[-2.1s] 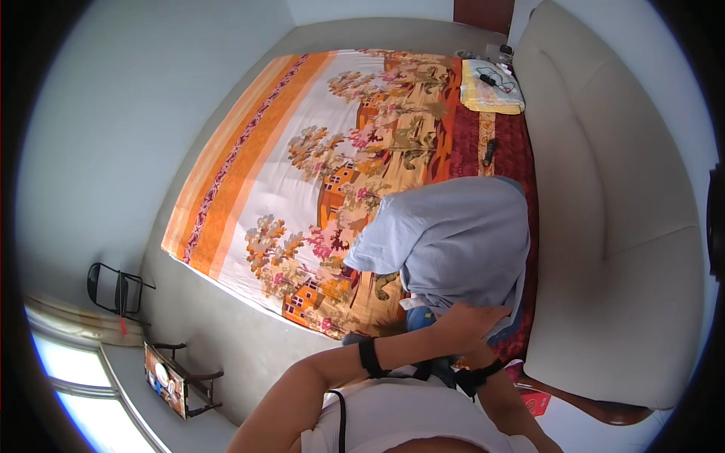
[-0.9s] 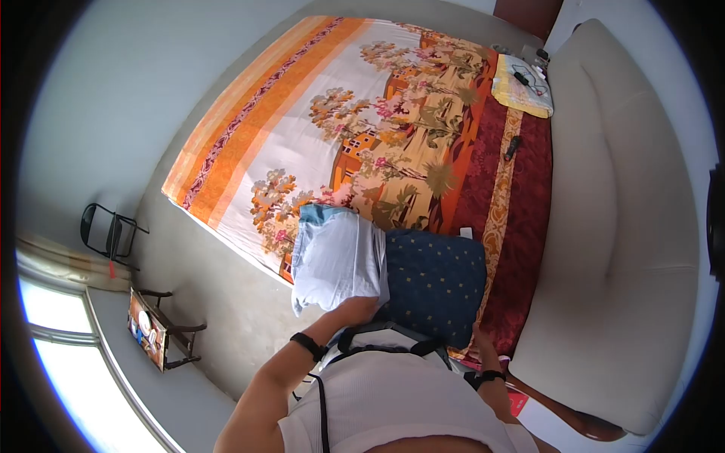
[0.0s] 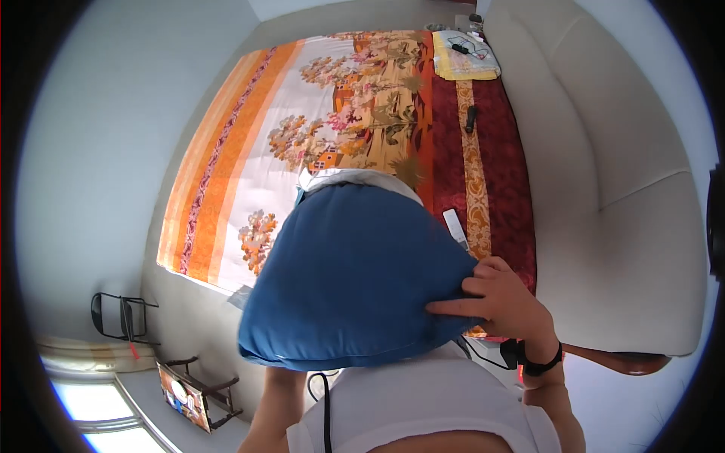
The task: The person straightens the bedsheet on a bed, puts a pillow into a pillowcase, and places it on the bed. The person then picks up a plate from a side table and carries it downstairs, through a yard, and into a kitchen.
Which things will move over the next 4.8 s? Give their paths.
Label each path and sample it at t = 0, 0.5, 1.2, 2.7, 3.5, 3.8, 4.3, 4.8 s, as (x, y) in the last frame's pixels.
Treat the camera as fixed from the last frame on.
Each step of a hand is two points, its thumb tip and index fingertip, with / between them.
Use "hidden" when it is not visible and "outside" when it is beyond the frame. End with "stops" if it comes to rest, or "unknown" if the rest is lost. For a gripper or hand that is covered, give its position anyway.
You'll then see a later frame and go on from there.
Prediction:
blue pillow with yellow dots: (351, 266) (384, 274) (377, 294) (396, 159) (420, 282) (414, 281) (411, 266) (424, 270)
grey striped pillowcase: (357, 181) (370, 212) (358, 228) (396, 246) (474, 229) (457, 193) (441, 206) (444, 203)
left hand: (315, 277)/(322, 274) (321, 258)/(315, 249) (332, 284)/(329, 275) (249, 158)/(275, 142) (385, 285)/(391, 244) (339, 237)/(340, 222) (368, 276)/(372, 272) (372, 313)/(372, 300)
right hand: (472, 308)/(436, 309) (448, 265)/(440, 259) (433, 269)/(430, 262) (516, 125)/(523, 119) (407, 198)/(408, 191) (393, 209)/(390, 194) (437, 241)/(436, 239) (442, 236)/(443, 230)

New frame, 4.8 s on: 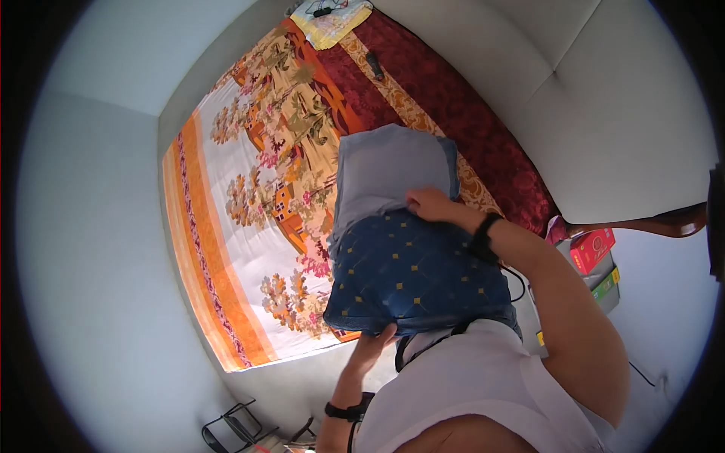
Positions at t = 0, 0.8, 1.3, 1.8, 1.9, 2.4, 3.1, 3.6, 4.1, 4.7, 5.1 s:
blue pillow with yellow dots: (408, 260) (418, 275) (385, 253) (331, 220) (289, 187) (317, 209) (280, 224) (336, 284) (397, 317) (357, 279) (364, 279)
grey striped pillowcase: (394, 172) (389, 184) (385, 174) (434, 267) (426, 272) (443, 257) (428, 259) (439, 256) (435, 204) (402, 196) (400, 195)
left hand: (391, 324)/(386, 309) (331, 276)/(334, 254) (322, 306)/(320, 285) (360, 267)/(366, 241) (366, 266)/(372, 240) (376, 265)/(382, 238) (234, 309)/(221, 276) (226, 358)/(211, 318) (404, 284)/(388, 238) (320, 227)/(316, 210) (324, 238)/(307, 215)
right hand: (413, 205)/(411, 198) (465, 188)/(466, 177) (417, 163)/(410, 158) (448, 158)/(446, 132) (452, 177)/(455, 147) (460, 200)/(456, 187) (421, 158)/(409, 144) (393, 180)/(388, 166) (377, 224)/(375, 209) (393, 242)/(392, 230) (402, 226)/(401, 225)

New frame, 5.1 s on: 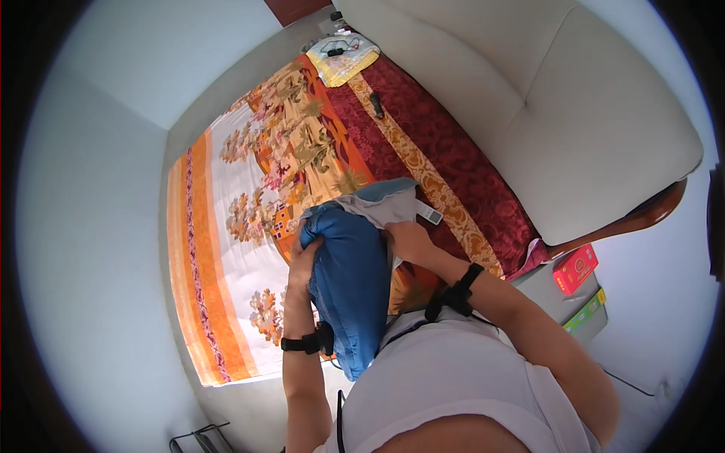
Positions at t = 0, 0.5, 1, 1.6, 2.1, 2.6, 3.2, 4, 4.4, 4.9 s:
blue pillow with yellow dots: (351, 277) (350, 277) (354, 243) (359, 226) (349, 201) (397, 195) (279, 246) (343, 256) (373, 267) (361, 255)
grey striped pillowcase: (387, 206) (387, 225) (389, 173) (407, 194) (417, 196) (376, 239) (337, 292) (336, 316) (337, 318) (344, 303)
left hand: (320, 235)/(307, 217) (327, 210)/(302, 198) (353, 220)/(320, 180) (355, 201)/(319, 173) (373, 245)/(339, 204) (415, 293)/(417, 280) (237, 324)/(237, 319) (402, 260)/(397, 258) (349, 260)/(342, 251) (352, 229)/(337, 218)
right hand: (388, 232)/(387, 233) (379, 211)/(365, 219) (380, 260)/(370, 246) (386, 278)/(382, 271) (354, 318)/(365, 305) (392, 287)/(401, 281) (351, 239)/(352, 219) (373, 231)/(368, 229) (365, 218)/(361, 216) (362, 246)/(350, 241)

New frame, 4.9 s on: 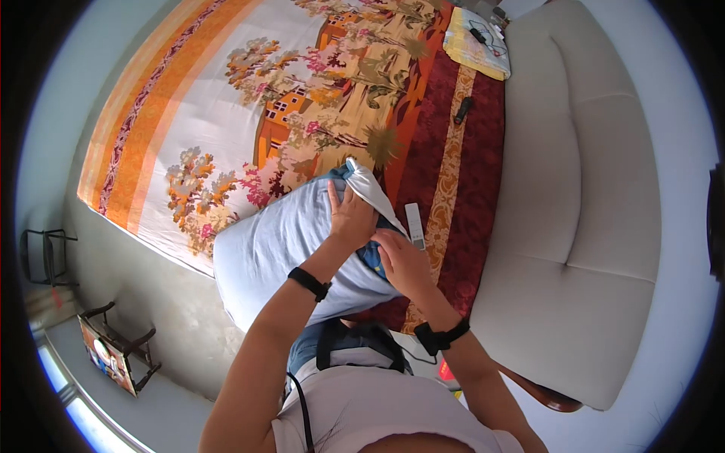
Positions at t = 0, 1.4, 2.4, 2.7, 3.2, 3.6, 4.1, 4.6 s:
blue pillow with yellow dots: (368, 249) (386, 229) (385, 220) (380, 215) hidden hidden hidden hidden
grey striped pillowcase: (289, 255) (311, 244) (323, 257) (316, 256) (329, 223) (331, 210) (330, 236) (344, 253)
left hand: (375, 210)/(371, 184) (386, 245)/(390, 233) (335, 168)/(327, 168) (272, 232)/(255, 222) (264, 290)/(257, 283) (219, 221)/(214, 232) (235, 244)/(230, 240) (262, 220)/(269, 223)
right hand: (384, 250)/(380, 235) (405, 251)/(409, 251) (410, 245)/(415, 249) (378, 226)/(388, 220) (441, 272)/(448, 259) (414, 283)/(419, 286) (429, 290)/(435, 293) (436, 251)/(435, 257)

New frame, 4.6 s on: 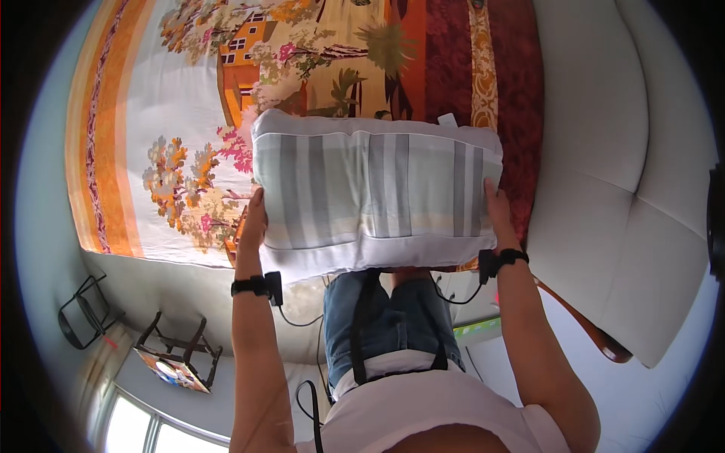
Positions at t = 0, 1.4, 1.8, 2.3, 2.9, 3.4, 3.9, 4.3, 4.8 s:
grey striped pillowcase: (374, 195) (395, 195) (408, 202) (419, 192) (533, 26) (515, 18) stops
white remote control: (447, 120) (447, 120) (447, 120) (447, 120) (447, 120) (451, 138) (488, 174) (493, 168) hidden
left hand: (262, 190)/(272, 188) (272, 205)/(255, 195) (271, 220)/(258, 219) (278, 201)/(267, 191) outside (281, 324)/(271, 317) (329, 386)/(322, 381) (332, 383)/(333, 377) (324, 394)/(327, 389)
right hand: (489, 177)/(487, 181) (493, 204)/(514, 198) (503, 247)/(507, 257) (503, 232)/(499, 224) (554, 103)/(544, 106) (462, 163)/(475, 153) (509, 180)/(509, 170) (498, 195)/(499, 179) (376, 282)/(378, 279)

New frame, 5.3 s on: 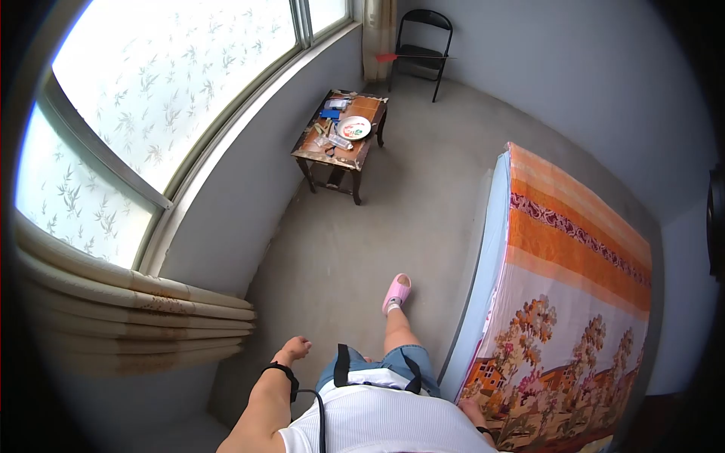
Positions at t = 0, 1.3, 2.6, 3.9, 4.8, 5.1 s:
white plate with leaf pattern: (355, 128) (350, 147) (474, 62) (592, 97) (639, 146) (658, 166)
left hand: (310, 341)/(308, 342) (352, 155)/(351, 160) (468, 50)/(469, 53) (586, 91)/(587, 94) (634, 138)/(634, 142) (654, 159)/(654, 163)
right hand: (458, 400)/(457, 401) (505, 161)/(506, 166) (511, 167)/(508, 168) (597, 100)/(594, 100) (644, 148)/(641, 148) (659, 166)/(657, 166)

